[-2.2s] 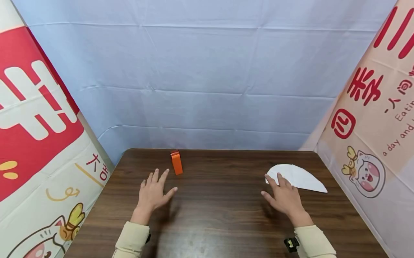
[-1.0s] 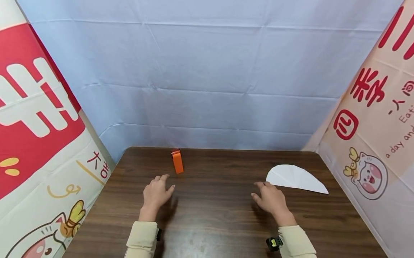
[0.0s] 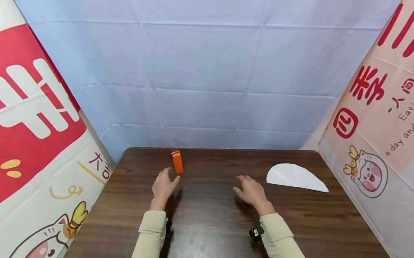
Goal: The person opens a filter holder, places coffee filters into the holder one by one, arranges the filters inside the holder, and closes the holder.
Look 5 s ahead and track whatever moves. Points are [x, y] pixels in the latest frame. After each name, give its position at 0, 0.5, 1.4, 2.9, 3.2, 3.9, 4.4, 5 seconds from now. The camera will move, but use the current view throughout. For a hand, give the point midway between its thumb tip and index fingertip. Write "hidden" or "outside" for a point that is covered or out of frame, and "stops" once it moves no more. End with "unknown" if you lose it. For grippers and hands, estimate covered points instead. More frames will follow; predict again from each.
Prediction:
orange filter holder with translucent lid: [177, 161] [177, 161] [177, 161] [175, 157] [176, 153] [183, 160] [189, 166] [197, 174]
left hand: [180, 172] [180, 167] [181, 163] [182, 161] [182, 157] [184, 166] [189, 173] [196, 181]
right hand: [240, 182] [235, 180] [226, 177] [215, 177] [212, 170] [216, 177] [221, 181] [228, 186]

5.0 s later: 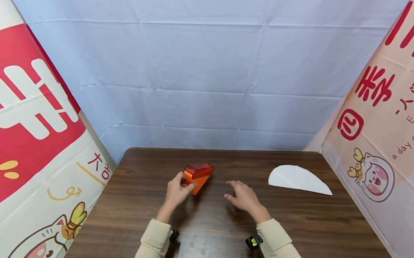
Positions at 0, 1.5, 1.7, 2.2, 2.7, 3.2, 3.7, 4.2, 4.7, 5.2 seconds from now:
orange filter holder with translucent lid: [198, 176] [223, 192] stops
left hand: [197, 183] [218, 193] stops
right hand: [230, 189] [252, 199] [254, 201] [256, 204] [255, 199] [243, 193] [234, 189] [231, 189] [232, 189] [239, 186]

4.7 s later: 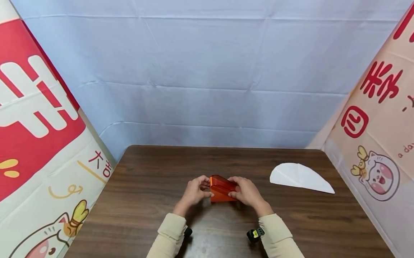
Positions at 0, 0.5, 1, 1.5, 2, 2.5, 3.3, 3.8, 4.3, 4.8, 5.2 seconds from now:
right hand: [233, 187] [240, 184] [248, 184] [257, 189] [260, 190] [262, 191] [263, 192] [271, 196] [282, 195] [291, 194] [298, 191]

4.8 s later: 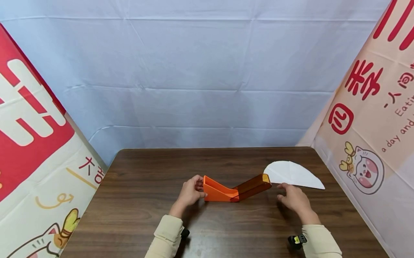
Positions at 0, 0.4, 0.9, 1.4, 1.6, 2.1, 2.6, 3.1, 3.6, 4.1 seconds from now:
right hand: [283, 192] [289, 189] [297, 184] [303, 179] [308, 178] [311, 177] [315, 177] [314, 179] [313, 182] [315, 184]

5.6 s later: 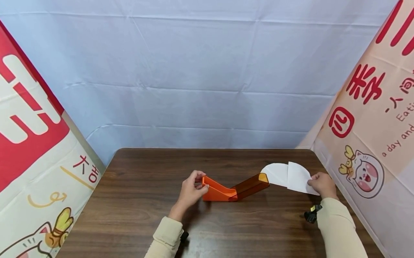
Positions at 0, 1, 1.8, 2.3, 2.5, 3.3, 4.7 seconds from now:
white paper coffee filter: [299, 178] [300, 175] [300, 169] [295, 166] [294, 166] [286, 163] [265, 158]
right hand: [317, 182] [316, 177] [316, 172] [313, 170] [312, 169] [305, 165] [285, 161]

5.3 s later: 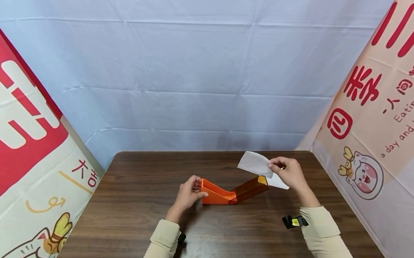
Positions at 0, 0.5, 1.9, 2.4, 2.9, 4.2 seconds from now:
white paper coffee filter: [255, 164] [247, 164] [230, 178] [226, 179] [222, 180] [218, 185]
right hand: [274, 164] [265, 164] [245, 174] [241, 176] [237, 177] [233, 184]

